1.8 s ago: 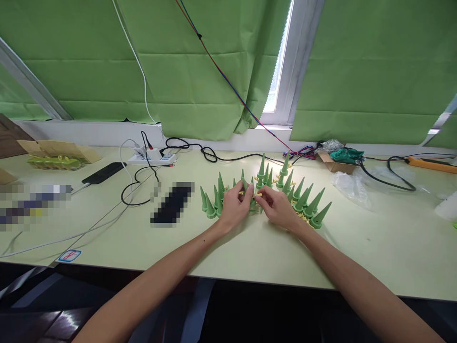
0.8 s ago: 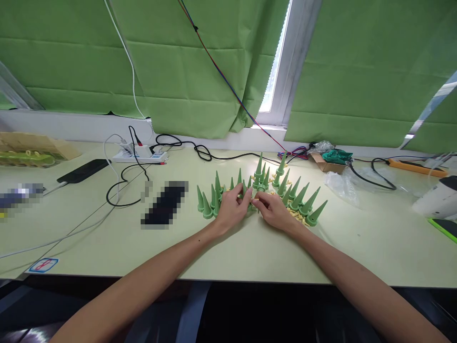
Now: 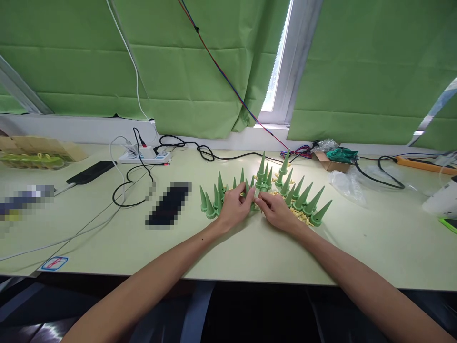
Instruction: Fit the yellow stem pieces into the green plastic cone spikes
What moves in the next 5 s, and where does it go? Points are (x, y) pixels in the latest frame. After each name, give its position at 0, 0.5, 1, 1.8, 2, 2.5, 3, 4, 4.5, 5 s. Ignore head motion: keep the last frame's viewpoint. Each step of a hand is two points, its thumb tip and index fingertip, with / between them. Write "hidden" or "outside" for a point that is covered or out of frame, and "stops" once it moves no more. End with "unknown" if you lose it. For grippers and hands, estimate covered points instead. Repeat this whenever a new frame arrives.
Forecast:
left hand: (256, 188)/(245, 200) (257, 189)/(247, 199) (257, 188)/(248, 198) (260, 200)/(259, 196) (259, 198)/(258, 195) (256, 195)/(255, 193) (255, 189)/(252, 194) (257, 190)/(254, 197) stops
right hand: (255, 199)/(265, 208) (256, 196)/(267, 207) (259, 194)/(264, 203) (261, 191)/(269, 203) (261, 190)/(267, 201) (257, 197)/(257, 200) (258, 198)/(254, 199) (259, 193)/(268, 204) stops

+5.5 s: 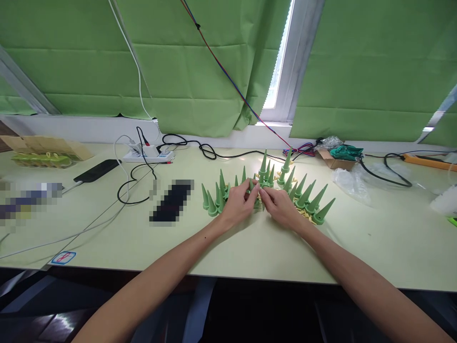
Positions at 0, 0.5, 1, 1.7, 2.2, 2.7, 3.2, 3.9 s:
green plastic cone spike: (252, 191) (255, 191) (259, 192) (261, 197) (263, 200) (262, 198) (264, 192) (263, 191)
left hand: (259, 187)/(259, 191) (262, 191)/(263, 189) (253, 184)/(261, 183) (260, 186)/(260, 184) (264, 190)/(260, 183) (265, 195)/(260, 183) (264, 189)/(257, 182) (258, 183)/(263, 208)
right hand: (261, 191)/(270, 203) (262, 192)/(270, 203) (266, 185)/(273, 199) (268, 185)/(271, 196) (267, 185)/(273, 198) (269, 183)/(277, 201) (272, 180)/(275, 197) (270, 184)/(274, 198)

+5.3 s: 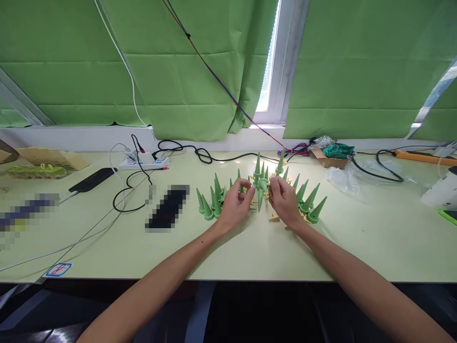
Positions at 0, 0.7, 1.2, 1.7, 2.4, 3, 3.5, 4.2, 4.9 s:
left hand: (256, 190)/(254, 189) (260, 192)/(256, 204) (263, 198)/(255, 203) (260, 197)/(258, 195) (250, 182)/(257, 209) (256, 187)/(259, 204) (262, 197)/(253, 201) (258, 199)/(263, 197) (257, 190)/(256, 190)
right hand: (273, 179)/(275, 193) (264, 184)/(270, 197) (263, 185)/(269, 199) (262, 184)/(269, 200) (261, 187)/(267, 201) (262, 187)/(268, 199) (261, 187)/(268, 202) (261, 187)/(267, 204) (267, 182)/(271, 197)

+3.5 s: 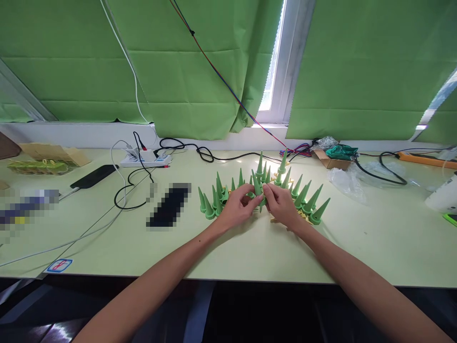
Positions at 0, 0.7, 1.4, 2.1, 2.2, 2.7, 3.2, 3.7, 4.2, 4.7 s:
green plastic cone spike: (257, 189) (257, 195) (262, 191) (263, 197) (262, 195) (262, 190) (261, 195) (262, 198) (259, 193) (259, 197)
left hand: (264, 197)/(255, 201) (260, 199)/(265, 196) (259, 190)/(258, 190) (265, 195)/(259, 203) (264, 196)/(259, 202) (269, 198)/(258, 199) (261, 187)/(260, 205) (261, 191)/(259, 204) (264, 197)/(256, 202) (259, 188)/(257, 199)

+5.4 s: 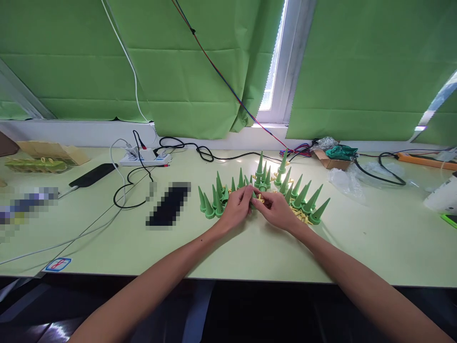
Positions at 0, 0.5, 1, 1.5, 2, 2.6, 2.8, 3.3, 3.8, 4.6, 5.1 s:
left hand: (253, 186)/(261, 195) (254, 187)/(261, 197) (255, 188)/(262, 200) (256, 189)/(260, 205) (256, 189)/(260, 206) (255, 187)/(259, 203) (255, 187)/(259, 201) (253, 186)/(259, 195) (259, 189)/(249, 201) (264, 199)/(260, 208) (264, 204)/(261, 207)
right hand: (254, 200)/(269, 209) (254, 203)/(268, 212) (254, 207)/(267, 214) (254, 209)/(266, 214) (255, 209)/(266, 215) (254, 207)/(267, 214) (254, 205)/(267, 212) (256, 196)/(267, 206) (264, 187)/(268, 200) (264, 187)/(268, 198) (266, 186)/(267, 193)

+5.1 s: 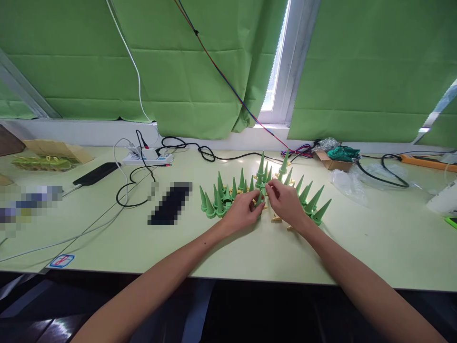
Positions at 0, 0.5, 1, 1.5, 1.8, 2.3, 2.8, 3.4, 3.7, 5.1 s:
left hand: (265, 204)/(262, 207) (264, 205)/(263, 207) (267, 208)/(265, 197) (264, 212)/(265, 195) (253, 206)/(261, 196) (253, 210)/(257, 214) (255, 213)/(260, 216) (254, 214)/(261, 216) (255, 208)/(266, 207) (266, 210)/(276, 178)
right hand: (267, 186)/(268, 194) (271, 195)/(265, 192) (274, 200)/(266, 190) (273, 193)/(266, 187) (273, 189)/(266, 186) (269, 188)/(264, 187) (269, 187)/(264, 186) (263, 191)/(261, 183) (263, 192)/(259, 186) (267, 187)/(271, 179)

